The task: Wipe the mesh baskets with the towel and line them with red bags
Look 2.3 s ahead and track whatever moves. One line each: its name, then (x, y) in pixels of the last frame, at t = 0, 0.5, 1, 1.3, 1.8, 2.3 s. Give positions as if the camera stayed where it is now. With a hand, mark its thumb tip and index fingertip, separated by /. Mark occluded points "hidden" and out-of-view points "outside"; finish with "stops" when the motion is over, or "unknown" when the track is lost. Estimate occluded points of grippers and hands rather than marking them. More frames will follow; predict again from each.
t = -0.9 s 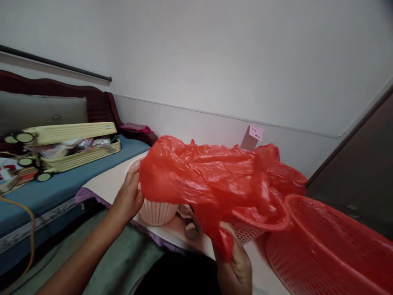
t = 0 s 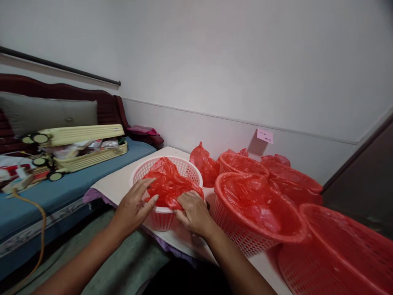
pale pink mesh basket: (165, 190) (165, 194) (163, 195) (171, 195) (162, 200) (158, 204)
red plastic bag: (171, 184) (168, 190) (168, 195) (167, 194) (158, 209) (157, 212)
left hand: (156, 197)/(157, 180) (161, 214)/(162, 209) (165, 206)/(172, 200) (147, 217)/(143, 222) (151, 208)/(150, 212) (171, 175)/(170, 169)
right hand: (175, 210)/(178, 210) (164, 226)/(175, 219) (161, 234)/(171, 224) (169, 231)/(179, 226) (165, 244)/(171, 240) (164, 255)/(173, 246)

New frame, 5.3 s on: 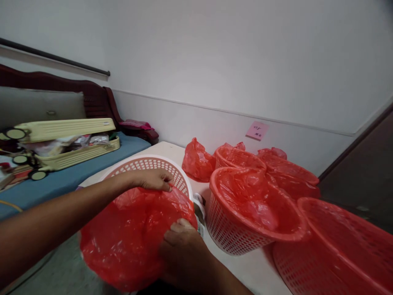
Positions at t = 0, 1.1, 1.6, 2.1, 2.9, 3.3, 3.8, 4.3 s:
pale pink mesh basket: (141, 213) (127, 228) (140, 218) (136, 221) (135, 221) (144, 217) (147, 219) (151, 219)
red plastic bag: (135, 234) (142, 224) (142, 218) (135, 223) (136, 221) (150, 216) (150, 221) (154, 224)
left hand: (169, 190)/(164, 192) (169, 163)/(160, 165) (131, 144)/(127, 153) (134, 180)/(135, 177) (136, 158)/(133, 158) (139, 161)/(135, 166) (135, 155)/(138, 159) (145, 164)/(144, 164)
right hand: (156, 267)/(164, 256) (153, 272)/(164, 265) (157, 250)/(167, 252) (150, 256)/(161, 258) (153, 253)/(165, 257) (180, 218)/(181, 215) (193, 176)/(190, 177) (196, 180)/(193, 180)

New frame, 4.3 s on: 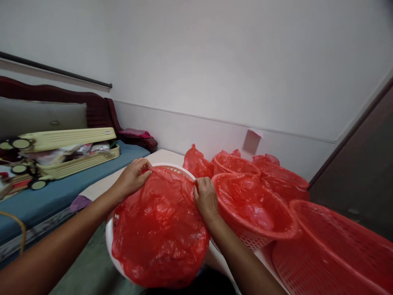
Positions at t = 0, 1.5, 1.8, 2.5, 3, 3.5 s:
pale pink mesh basket: (158, 223) (155, 223) (155, 226) (157, 228) (154, 230) (152, 229)
left hand: (152, 170)/(151, 171) (154, 171)/(152, 173) (151, 167)/(154, 169) (153, 168)/(152, 172) (149, 163)/(148, 168) (145, 161)/(141, 166)
right hand: (197, 185)/(194, 185) (192, 192)/(193, 192) (191, 191)/(188, 185) (188, 173)/(187, 177) (191, 170)/(189, 170) (188, 169)/(188, 169)

